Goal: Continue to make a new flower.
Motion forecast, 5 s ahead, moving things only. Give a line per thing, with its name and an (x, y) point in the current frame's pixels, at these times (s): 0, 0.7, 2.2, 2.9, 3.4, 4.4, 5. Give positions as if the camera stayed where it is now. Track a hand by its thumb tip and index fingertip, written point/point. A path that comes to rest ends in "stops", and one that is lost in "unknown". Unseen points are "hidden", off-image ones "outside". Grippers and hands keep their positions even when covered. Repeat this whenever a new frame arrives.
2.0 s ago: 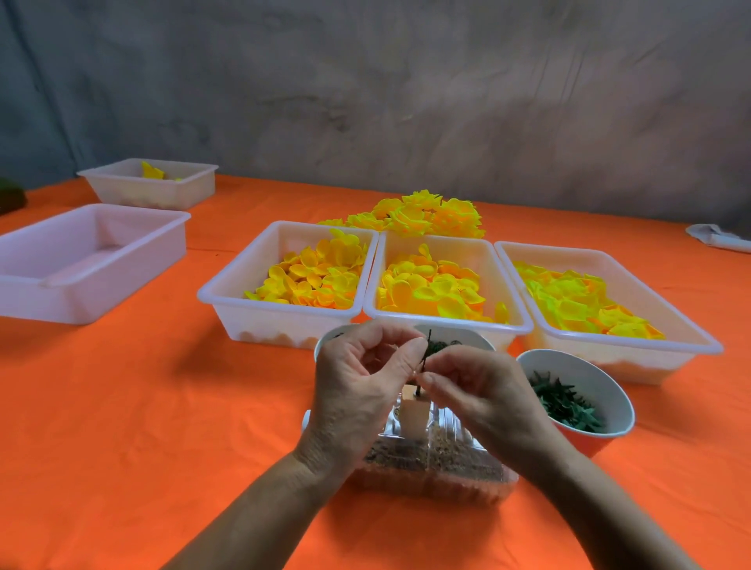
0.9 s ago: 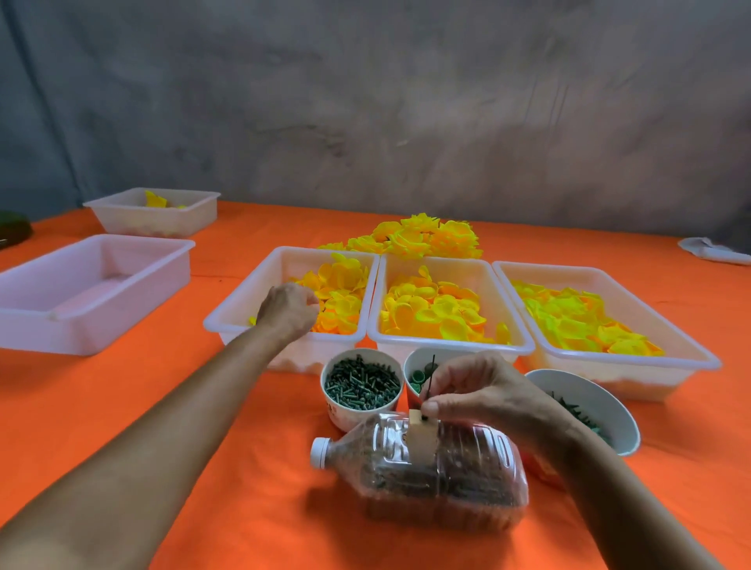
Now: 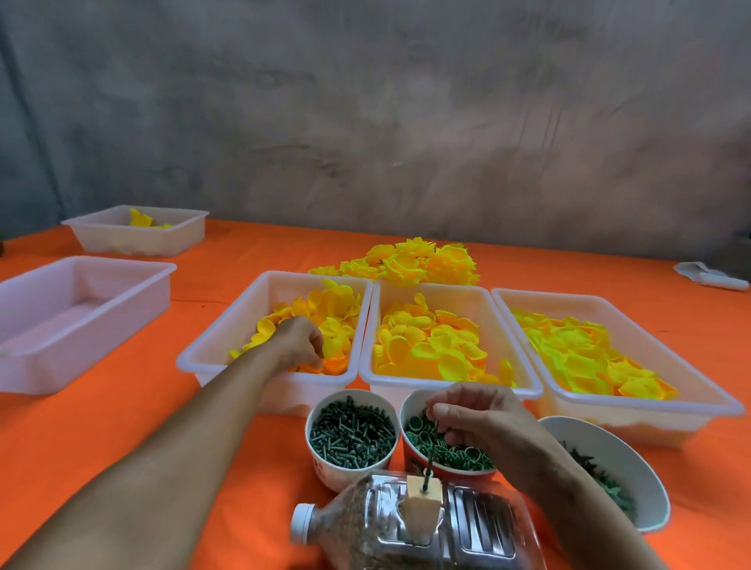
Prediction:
small yellow fabric petal layer: hidden (338, 299) (452, 356) (437, 393) (433, 415) (435, 423) (427, 421)
left hand: (318, 366)/(320, 358) (332, 307)/(334, 297) (452, 362)/(438, 323) (440, 398)/(430, 375) (439, 425)/(430, 389) (437, 436)/(433, 396) (429, 425)/(437, 401)
right hand: (434, 416)/(425, 412) (428, 393)/(423, 393) (472, 374)/(440, 337) (448, 409)/(426, 365) (429, 413)/(429, 397) (437, 430)/(421, 399) (444, 434)/(422, 405)

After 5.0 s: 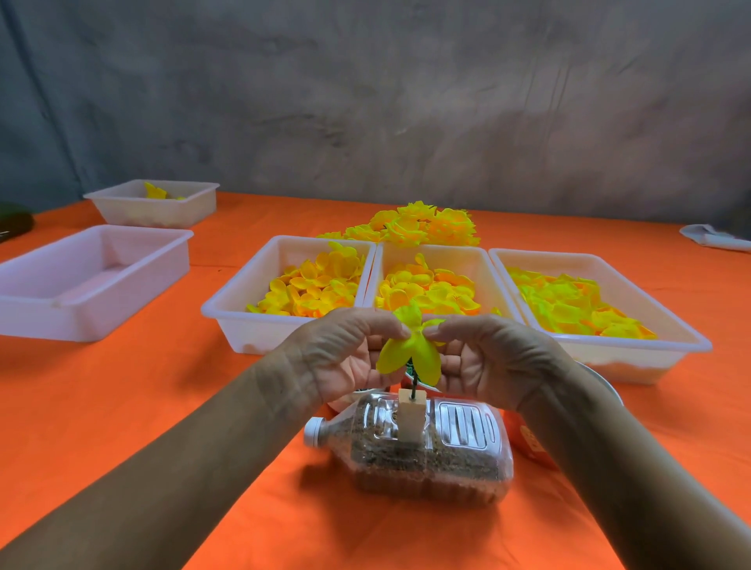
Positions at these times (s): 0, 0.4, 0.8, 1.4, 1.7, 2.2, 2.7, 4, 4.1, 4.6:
small yellow fabric petal layer: (413, 341) (416, 342) (416, 343) (417, 338) (417, 341) (416, 362) (416, 382) (422, 398) (422, 396) (415, 400)
left hand: (414, 343)/(424, 329) (408, 336)/(423, 335) (414, 346)/(420, 322) (419, 346)/(413, 314) (419, 348)/(419, 323) (413, 357)/(417, 345) (413, 375)/(412, 359) (439, 385)/(422, 374) (433, 382)/(424, 379) (434, 390)/(421, 384)
right hand: (424, 345)/(409, 328) (420, 345)/(407, 325) (419, 342)/(400, 326) (425, 351)/(406, 324) (423, 347)/(416, 331) (416, 358)/(416, 347) (416, 381)/(412, 366) (419, 390)/(418, 372) (420, 391)/(422, 371) (434, 370)/(438, 358)

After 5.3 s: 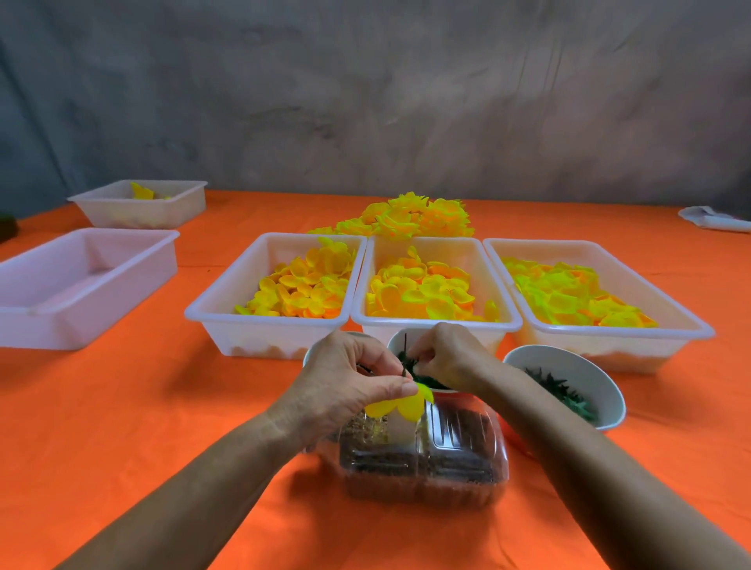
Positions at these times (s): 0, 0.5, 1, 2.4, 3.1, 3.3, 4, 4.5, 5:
small green plastic ring: hidden hidden (422, 343) (405, 326) (401, 333) (402, 337) stops
left hand: (423, 391)/(409, 387) (418, 387)/(408, 385) (424, 390)/(409, 385) (407, 356)/(409, 345) (413, 350)/(415, 348) (413, 353)/(413, 349) stops
right hand: (416, 361)/(404, 354) (410, 361)/(411, 364) (424, 343)/(431, 347) (411, 345)/(405, 319) (400, 345)/(400, 325) (406, 351)/(404, 323) (397, 353)/(409, 318) (396, 352)/(409, 328) (406, 352)/(408, 330)

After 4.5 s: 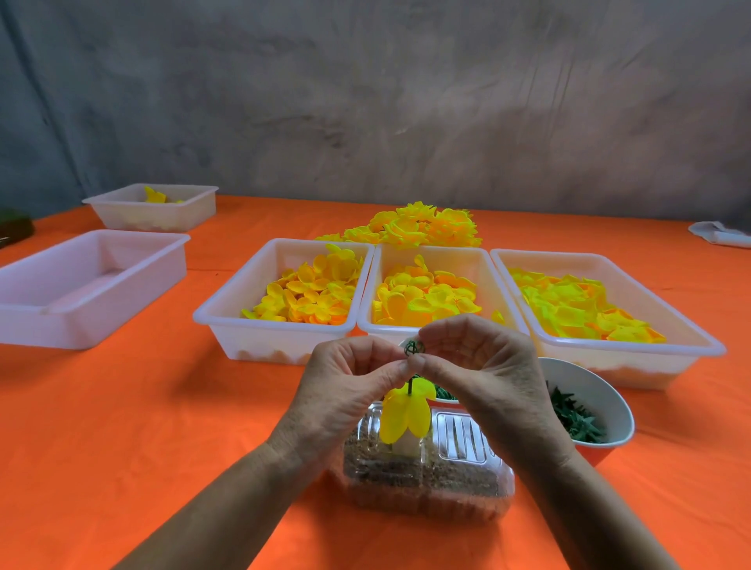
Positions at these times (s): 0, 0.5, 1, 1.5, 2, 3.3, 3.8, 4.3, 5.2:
small green plastic ring: (413, 348) (410, 350) (406, 375) (406, 384) (410, 386) (409, 390) hidden hidden hidden
left hand: (423, 366)/(419, 362) (420, 368)/(420, 361) (404, 358)/(404, 377) (406, 379)/(403, 387) (409, 375)/(408, 377) (413, 394)/(411, 390) (413, 394)/(414, 384) (421, 396)/(413, 382) (414, 397)/(410, 392)
right hand: (404, 361)/(417, 338) (414, 362)/(416, 339) (405, 384)/(402, 364) (402, 393)/(406, 382) (412, 382)/(401, 379) (405, 394)/(407, 392) (420, 424)/(417, 373) (414, 423)/(418, 370) (444, 358)/(436, 338)

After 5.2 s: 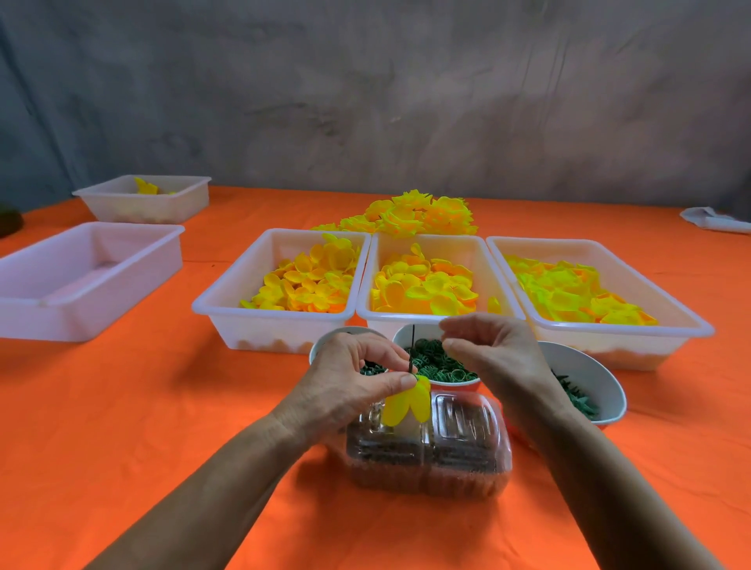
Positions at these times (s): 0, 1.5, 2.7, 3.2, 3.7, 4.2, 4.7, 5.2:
large yellow fabric petal layer: hidden (451, 274) (420, 301) (411, 288) (409, 312) (412, 317) (407, 326) (408, 330)
left hand: (415, 380)/(411, 376) (413, 381)/(412, 372) (405, 309)/(401, 297) (408, 295)/(410, 303) (401, 306)/(401, 312) (408, 316)/(409, 314) (410, 325)/(415, 320) (414, 329)/(414, 326)
right hand: (443, 343)/(435, 323) (452, 264)/(457, 243) (431, 296)/(424, 248) (403, 298)/(404, 254) (408, 314)/(410, 284) (418, 324)/(408, 293) (409, 324)/(400, 304) (415, 336)/(399, 308)

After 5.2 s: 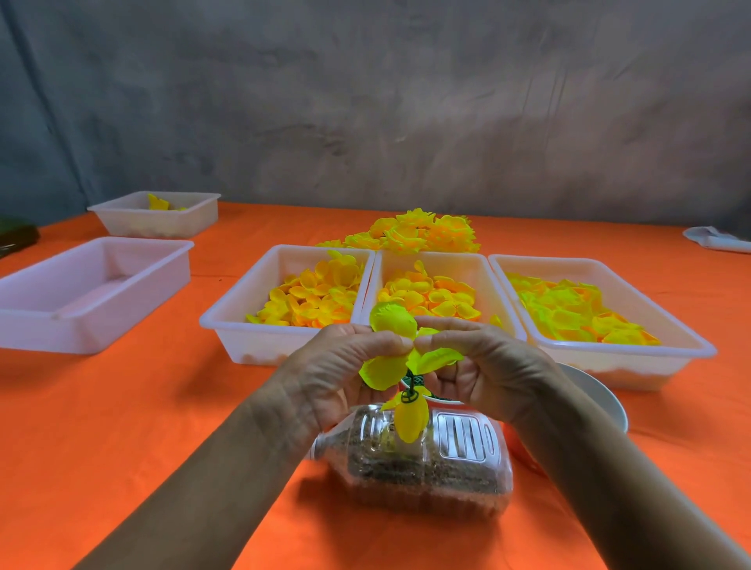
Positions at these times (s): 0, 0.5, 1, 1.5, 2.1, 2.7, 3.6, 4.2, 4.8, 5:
large yellow fabric petal layer: (410, 348) (410, 346) (411, 344) (409, 361) (410, 378) (411, 382) (411, 379) (409, 386) (409, 390) (410, 394)
left hand: (415, 347)/(415, 344) (416, 350)/(418, 347) (409, 357)/(417, 351) (411, 362)/(420, 352) (405, 372)/(409, 362) (405, 381)/(411, 365) (408, 378)/(410, 360) (403, 393)/(409, 372) (405, 392)/(398, 376) (406, 393)/(397, 375)
right hand: (416, 354)/(401, 326) (419, 358)/(405, 323) (420, 356)/(406, 327) (411, 360)/(406, 340) (410, 378)/(407, 349) (412, 387)/(409, 364) (414, 390)/(409, 363) (409, 397)/(406, 362) (412, 394)/(413, 371) (411, 395)/(416, 376)

